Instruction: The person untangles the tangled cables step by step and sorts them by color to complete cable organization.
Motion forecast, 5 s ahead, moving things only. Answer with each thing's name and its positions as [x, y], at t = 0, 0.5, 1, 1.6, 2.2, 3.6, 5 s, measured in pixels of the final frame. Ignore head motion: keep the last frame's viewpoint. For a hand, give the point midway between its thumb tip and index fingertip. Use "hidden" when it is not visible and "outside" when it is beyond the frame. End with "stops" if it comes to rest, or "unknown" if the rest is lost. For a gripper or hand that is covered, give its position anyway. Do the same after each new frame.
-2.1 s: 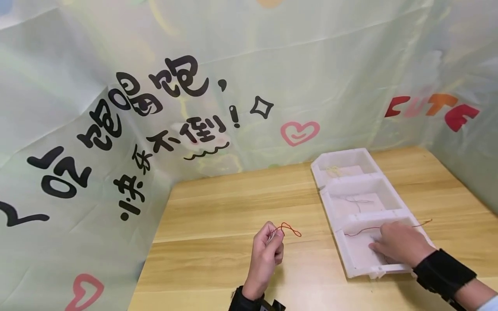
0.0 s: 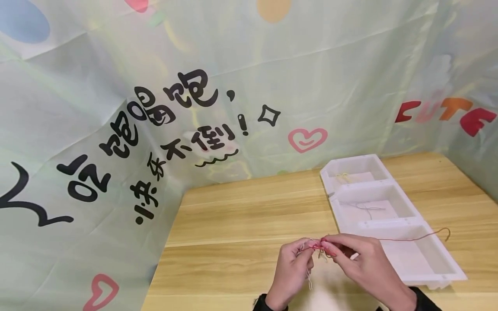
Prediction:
red cable: [314, 247] [296, 250] [273, 243] [271, 246] [276, 245] [307, 255] [383, 238]
red cable: [324, 245] [330, 236] [390, 210] [398, 223] [303, 273] stops
white cable: [310, 278] [297, 269] [276, 264] [275, 264] [278, 264] hidden hidden
left hand: [324, 248] [307, 244] [282, 241] [281, 240] [284, 242] [308, 249] [299, 252]
right hand: [329, 247] [349, 235] [407, 212] [413, 228] [399, 233] [295, 257] [380, 233]

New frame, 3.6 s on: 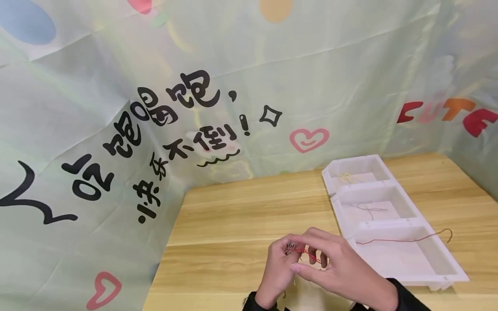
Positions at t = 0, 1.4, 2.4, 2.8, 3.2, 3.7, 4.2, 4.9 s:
red cable: [306, 253] [381, 237] [395, 253] stops
white cable: hidden hidden hidden [291, 266] [294, 258] [296, 263] [305, 257] [321, 252]
left hand: [309, 249] [300, 252] [302, 250] [300, 246] [301, 243] [301, 244] [303, 242] [299, 239]
right hand: [296, 257] [381, 233] [404, 234] [391, 236] [361, 243] [316, 255] [301, 268] [316, 257]

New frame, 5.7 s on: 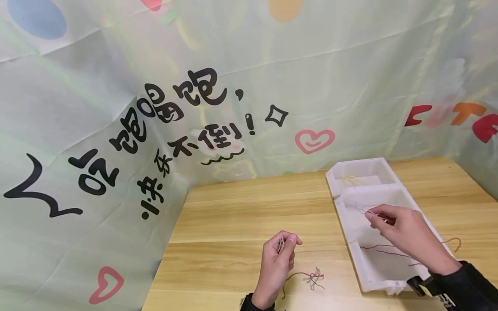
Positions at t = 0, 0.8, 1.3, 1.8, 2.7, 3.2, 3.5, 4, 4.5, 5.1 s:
red cable: [301, 274] [301, 274] [301, 274] [301, 274] [301, 274] [301, 274] [301, 274] [301, 274] [335, 295] [331, 287]
white cable: [314, 278] [314, 278] [314, 278] [314, 278] [314, 278] [314, 278] [314, 278] [314, 278] [323, 287] [311, 241]
white cable: [281, 245] [282, 246] [290, 254] [283, 245] [319, 239] [354, 214] [363, 211] [359, 211] hidden hidden
left hand: [304, 241] [305, 241] [302, 238] [307, 237] [318, 243] [316, 246] [319, 256] [328, 285] [318, 292] [316, 241]
right hand: [371, 217] [386, 208] [363, 216] [315, 251] [328, 246] [362, 225] [377, 219] [371, 218] [356, 234] [317, 255]

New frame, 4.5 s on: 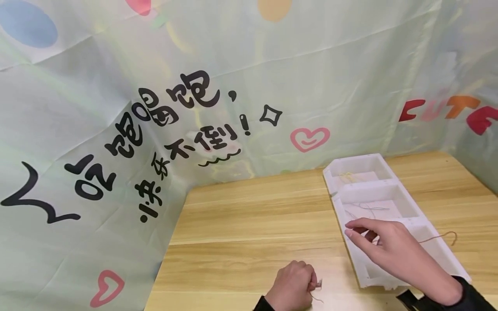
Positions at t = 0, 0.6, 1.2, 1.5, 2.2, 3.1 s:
red cable: [317, 292] [305, 284] [290, 301] [306, 275] [384, 245] [407, 262]
white cable: [317, 284] [301, 240] [285, 232] [281, 234] [283, 240] [313, 260]
left hand: [315, 289] [310, 239] [296, 236] [293, 237] [295, 240] [331, 262]
right hand: [350, 231] [311, 253] outside [310, 284] [387, 249] [325, 258]

